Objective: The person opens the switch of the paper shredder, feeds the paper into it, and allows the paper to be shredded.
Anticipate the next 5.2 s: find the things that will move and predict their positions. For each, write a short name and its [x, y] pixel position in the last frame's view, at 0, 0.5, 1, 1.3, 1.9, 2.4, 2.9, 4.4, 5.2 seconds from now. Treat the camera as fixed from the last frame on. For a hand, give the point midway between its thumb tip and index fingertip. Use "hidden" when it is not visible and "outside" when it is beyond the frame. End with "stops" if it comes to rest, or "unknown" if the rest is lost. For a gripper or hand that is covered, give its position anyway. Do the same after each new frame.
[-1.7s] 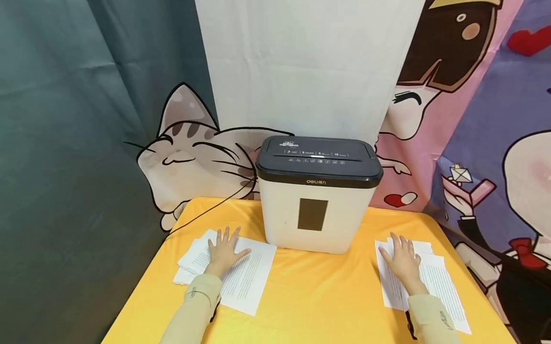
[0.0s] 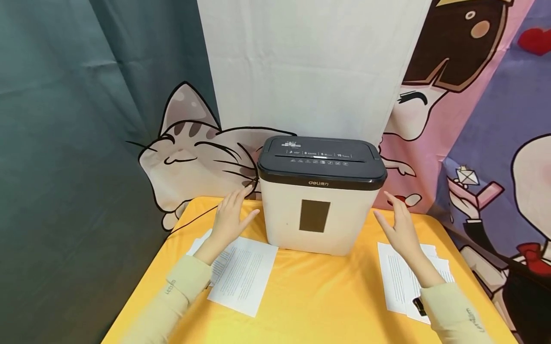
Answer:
left hand: [254, 199] [264, 183] [271, 178] [280, 165] [290, 146] [302, 143] [299, 145] stops
right hand: [381, 203] [382, 191] [373, 165] [361, 152] [351, 151] stops

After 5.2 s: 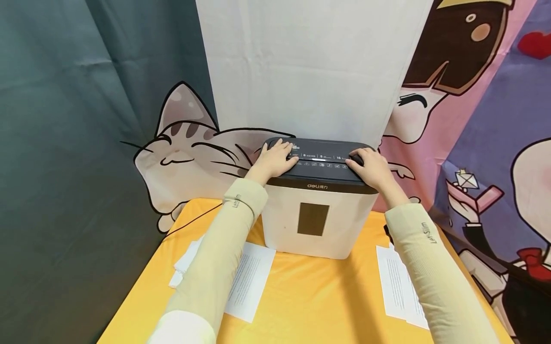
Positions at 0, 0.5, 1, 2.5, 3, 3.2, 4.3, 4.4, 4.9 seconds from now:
left hand: [295, 150] [294, 149] [285, 148] [266, 189] [254, 222] [250, 233] [231, 280] stops
right hand: [349, 157] [352, 157] [357, 156] [324, 196] [304, 220] [294, 228] [268, 261] [266, 263] [265, 271]

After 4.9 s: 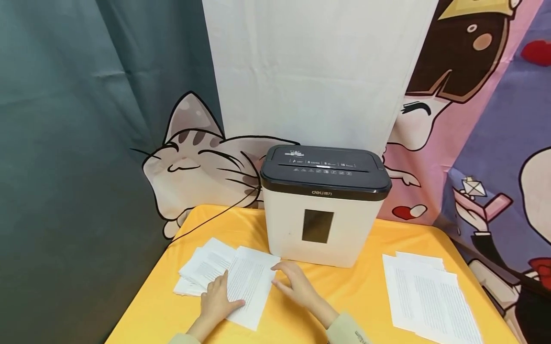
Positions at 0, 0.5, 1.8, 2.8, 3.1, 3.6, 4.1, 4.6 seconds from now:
printed paper sheet: [247, 287] [248, 287] [244, 289] [258, 303] [262, 302] [267, 301] [273, 297] [280, 287]
left hand: [234, 289] [233, 293] [217, 294] [232, 302] [235, 301] [241, 298] [242, 293] [250, 281]
right hand: [271, 278] [270, 282] [277, 277] [275, 275] [275, 284] [281, 286] [292, 283] [303, 278]

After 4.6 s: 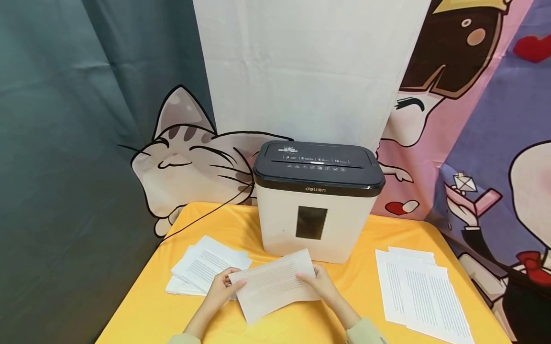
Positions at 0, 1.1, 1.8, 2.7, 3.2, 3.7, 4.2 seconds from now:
printed paper sheet: [274, 286] [280, 271] [284, 265] [292, 255] [298, 245] [305, 220] [308, 193]
left hand: [243, 279] [257, 269] [261, 262] [268, 253] [270, 237] [274, 214] [270, 189]
right hand: [297, 275] [302, 267] [308, 264] [320, 253] [326, 244] [335, 224] [344, 197]

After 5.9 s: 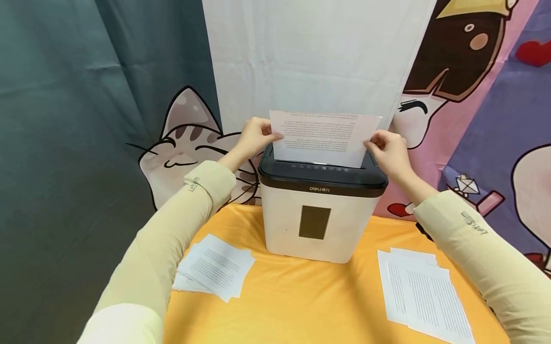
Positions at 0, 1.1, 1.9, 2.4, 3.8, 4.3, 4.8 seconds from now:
printed paper sheet: [321, 139] [321, 146] [323, 151] [323, 153] hidden hidden hidden
left hand: [283, 133] [285, 146] [284, 156] [284, 155] [286, 157] [283, 157] [276, 164]
right hand: [366, 142] [366, 152] [361, 154] [359, 157] [356, 160] [354, 162] [356, 166]

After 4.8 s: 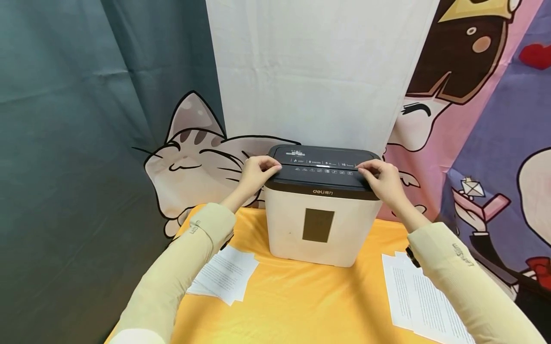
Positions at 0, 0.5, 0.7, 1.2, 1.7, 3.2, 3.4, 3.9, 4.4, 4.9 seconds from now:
left hand: [280, 166] [265, 177] [258, 184] [243, 204] [238, 219] [206, 254] [202, 255] stops
right hand: [359, 168] [351, 182] [345, 190] [331, 215] [299, 237] [256, 275] [254, 276] [253, 277] [257, 274] [262, 271]

